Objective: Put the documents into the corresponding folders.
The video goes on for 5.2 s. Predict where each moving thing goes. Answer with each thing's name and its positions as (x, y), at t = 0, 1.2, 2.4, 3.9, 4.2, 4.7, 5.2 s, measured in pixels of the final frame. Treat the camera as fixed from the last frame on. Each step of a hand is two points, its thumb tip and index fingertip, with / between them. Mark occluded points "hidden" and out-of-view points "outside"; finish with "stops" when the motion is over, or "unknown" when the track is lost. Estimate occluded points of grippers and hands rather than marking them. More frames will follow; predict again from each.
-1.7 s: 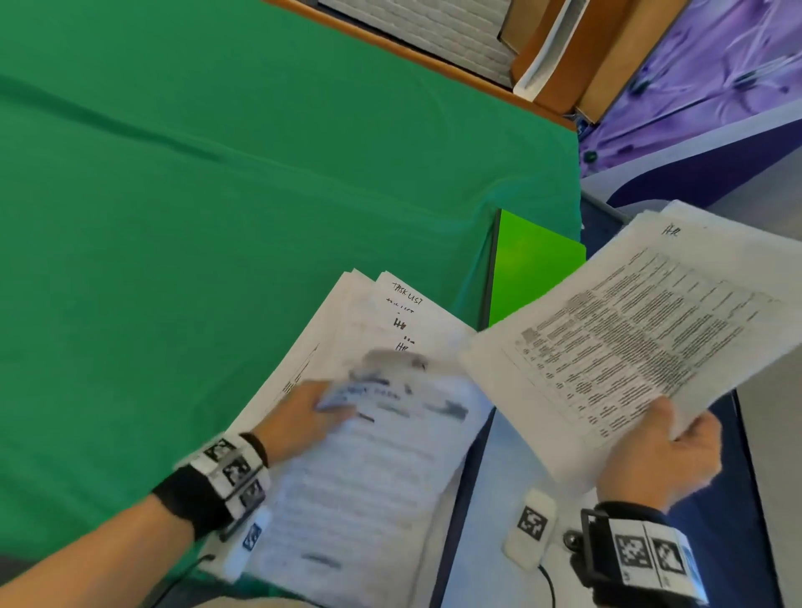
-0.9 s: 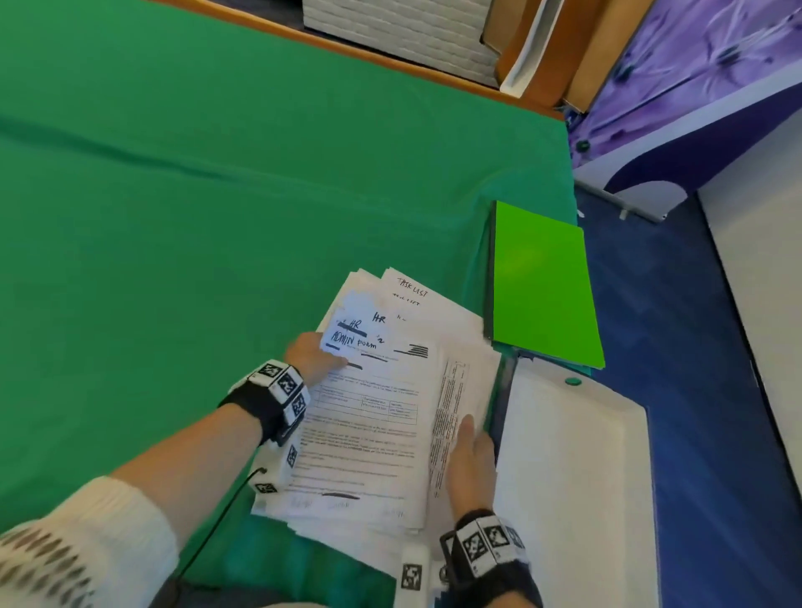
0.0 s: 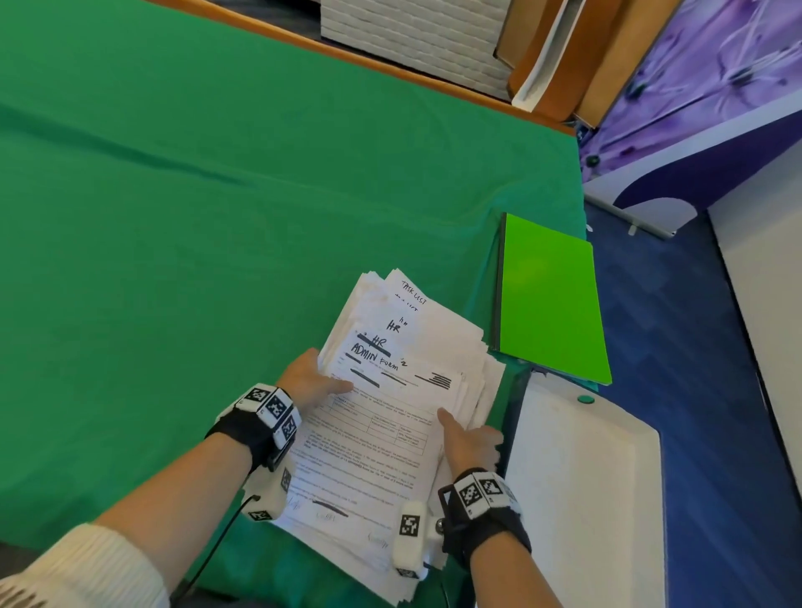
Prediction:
admin form papers: (370, 445) (332, 324) (324, 251) (367, 332) (384, 301) (287, 411) (287, 411)
stack of printed HR and task list documents: (407, 364) (430, 240) (355, 128) (399, 292) (411, 273) (390, 315) (382, 319)
left hand: (355, 388)/(337, 370) (341, 279)/(336, 231) (285, 233)/(290, 194) (316, 302)/(307, 277) (312, 277)/(302, 259) (323, 279)/(324, 260) (325, 286)/(328, 265)
right hand: (442, 413)/(479, 436) (442, 330)/(461, 308) (449, 346)/(465, 325) (447, 364)/(465, 351) (470, 338)/(480, 326) (444, 353)/(483, 309) (418, 327)/(462, 299)

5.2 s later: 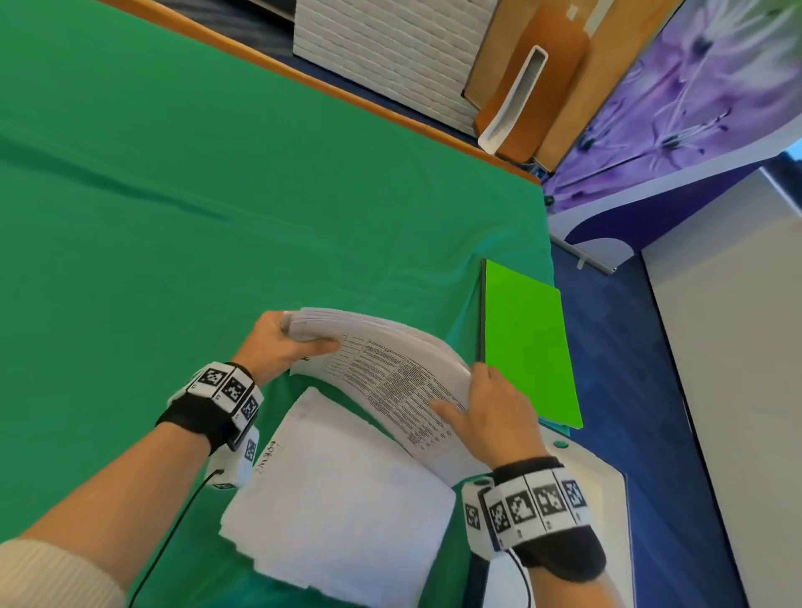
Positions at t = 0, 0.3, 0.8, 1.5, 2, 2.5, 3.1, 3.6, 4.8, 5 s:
admin form papers: (341, 501) (341, 501) (341, 501) (339, 524) (354, 418) (408, 386) (414, 351) (402, 350) (376, 408) (379, 394)
stack of printed HR and task list documents: (391, 382) (398, 386) (364, 381) (351, 386) (354, 365) (359, 375) (366, 342) (366, 343) (416, 331) (419, 316)
left hand: (334, 348)/(336, 325) (339, 346)/(340, 332) (307, 384)/(270, 372) (313, 446)/(294, 438) (333, 364)/(337, 357) (349, 381)/(340, 392) (372, 366)/(338, 375) (376, 379)/(337, 388) (363, 358)/(349, 310) (365, 335)/(357, 307)
right hand: (430, 393)/(468, 363) (419, 372)/(449, 356) (413, 366)/(413, 367) (408, 397)/(402, 387) (364, 433)/(391, 368) (458, 364)/(450, 358) (434, 342)/(454, 331) (431, 348)/(424, 339) (421, 414)/(443, 387) (421, 392)/(436, 369)

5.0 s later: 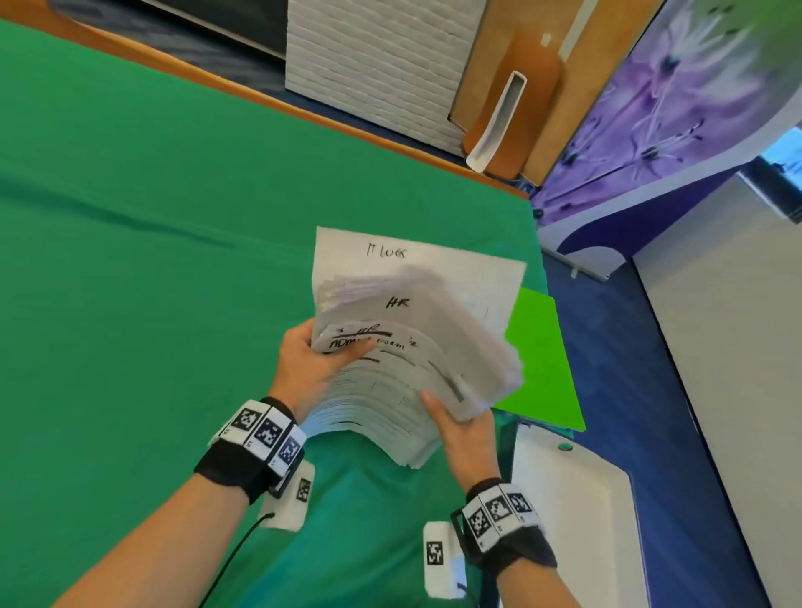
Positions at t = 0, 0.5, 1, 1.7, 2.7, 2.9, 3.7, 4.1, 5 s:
admin form papers: (388, 389) (396, 390) (407, 390) (407, 385) (385, 468) (383, 468) (410, 468) (400, 465) (378, 445)
stack of printed HR and task list documents: (420, 326) (436, 344) (432, 337) (426, 348) (389, 448) (386, 453) (373, 448) stops
left hand: (371, 345)/(361, 320) (382, 335)/(372, 292) (377, 355)/(365, 329) (379, 392)/(355, 367) (333, 446)/(314, 450) (341, 447)/(316, 444) (365, 446)/(369, 446) (342, 444)/(315, 433) (377, 416)/(364, 438)
right hand: (425, 397)/(438, 376) (427, 412)/(444, 383) (438, 393)/(455, 369) (427, 418)/(436, 404) (425, 507)/(440, 515) (435, 502)/(439, 522) (415, 450)/(421, 439) (396, 467)/(442, 435) (365, 438)/(368, 473)

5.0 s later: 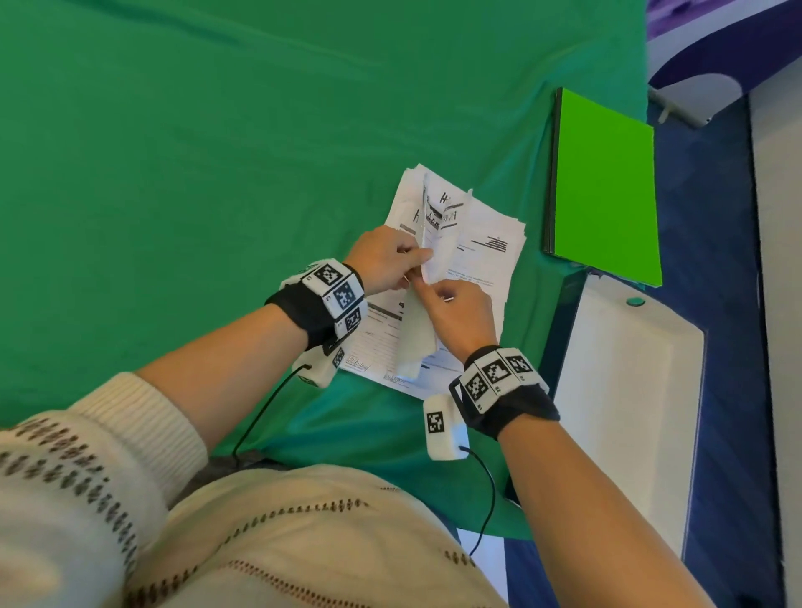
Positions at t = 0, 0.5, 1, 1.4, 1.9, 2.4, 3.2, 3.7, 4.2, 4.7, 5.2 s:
admin form papers: (432, 282) (436, 281) (447, 281) (446, 290) (453, 287) (449, 294) (458, 248) (463, 217) (500, 251) (682, 333) (653, 347)
left hand: (431, 251)/(417, 275) (418, 279)/(400, 272) (424, 273)/(420, 285) (381, 291)/(357, 288) (433, 286)/(417, 298) (413, 301)/(395, 281) (424, 240)/(430, 233) (452, 212)/(436, 187) (474, 204)/(471, 210) (582, 233)/(549, 236) (575, 238)/(547, 242)
right hand: (419, 274)/(421, 310) (434, 290)/(443, 300) (432, 269)/(440, 301) (457, 298)/(487, 256) (444, 266)/(441, 289) (457, 283)/(457, 297) (482, 289)/(521, 270) (492, 278)/(516, 258) (557, 276)/(555, 271) (714, 368)/(697, 376) (700, 366)/(687, 378)

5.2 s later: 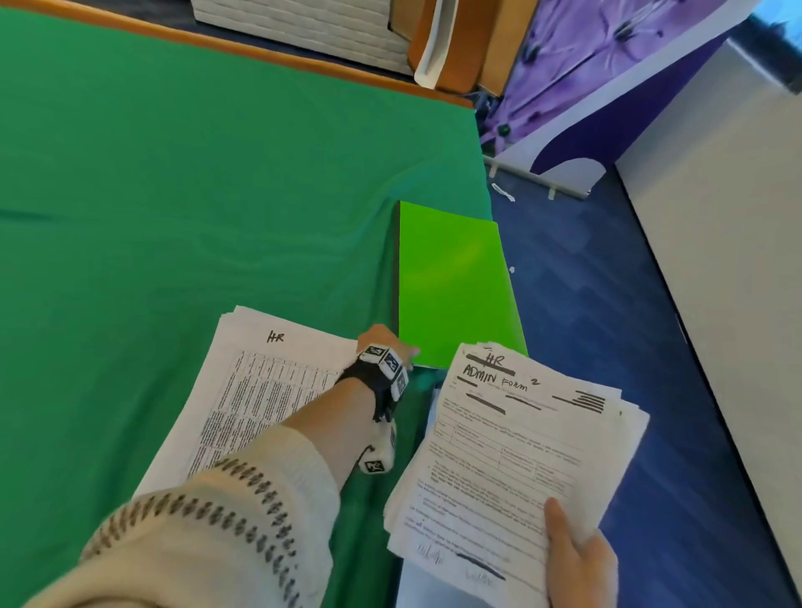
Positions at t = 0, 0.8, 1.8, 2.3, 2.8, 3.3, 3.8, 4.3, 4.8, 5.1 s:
admin form papers: (508, 470) (491, 449) (346, 324) hidden hidden hidden hidden hidden hidden hidden
stack of printed HR and task list documents: (257, 414) (257, 414) (257, 414) (257, 414) (257, 414) (257, 414) (257, 414) (257, 414) (248, 460) (224, 460)
bright green glossy folder: (455, 286) (340, 290) (272, 322) (322, 315) (316, 278) (505, 406) (503, 492) (478, 519) (489, 507) (489, 507)
left hand: (417, 352)/(392, 360) (408, 361)/(335, 320) (129, 257)/(103, 299) (258, 388)/(260, 360) (205, 311)/(183, 299) (404, 456)/(376, 445) (411, 482)/(397, 456) (339, 435)/(326, 438) (210, 454)/(158, 441) (191, 427)/(159, 450)
right hand: (555, 491)/(550, 504) (535, 480)/(551, 471) (387, 328)/(397, 330) (399, 322)/(372, 357) (359, 324)/(368, 289) (616, 535)/(621, 508) (619, 586)/(617, 554) (530, 530)/(553, 514) (305, 486)/(330, 489) (295, 463)/(329, 452)

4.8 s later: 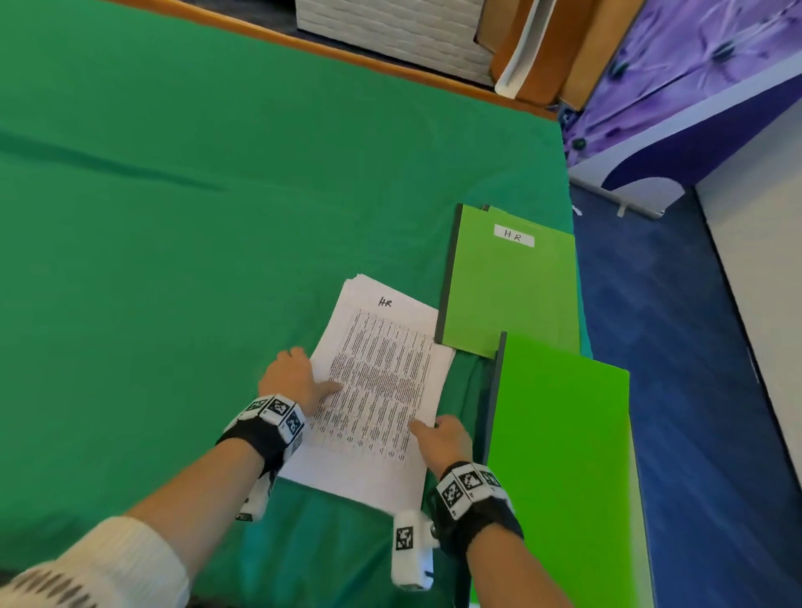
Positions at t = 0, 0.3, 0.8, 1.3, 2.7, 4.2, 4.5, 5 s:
stack of printed HR and task list documents: (372, 389) (363, 382) (350, 379) (359, 370) (357, 371) (360, 371) (365, 374) (366, 384)
left hand: (341, 382)/(301, 366) (337, 356)/(310, 370) (325, 355)/(314, 358) (341, 329)/(333, 362) (380, 370)/(378, 363) (383, 360)/(370, 358) (375, 350)/(363, 353) (326, 354)/(321, 372)
right hand: (411, 418)/(426, 428) (409, 397)/(432, 395) (399, 374)/(434, 334) (345, 349)/(368, 368) (394, 353)/(378, 366) (390, 354)/(371, 369) (403, 363)/(388, 365) (409, 366)/(399, 372)

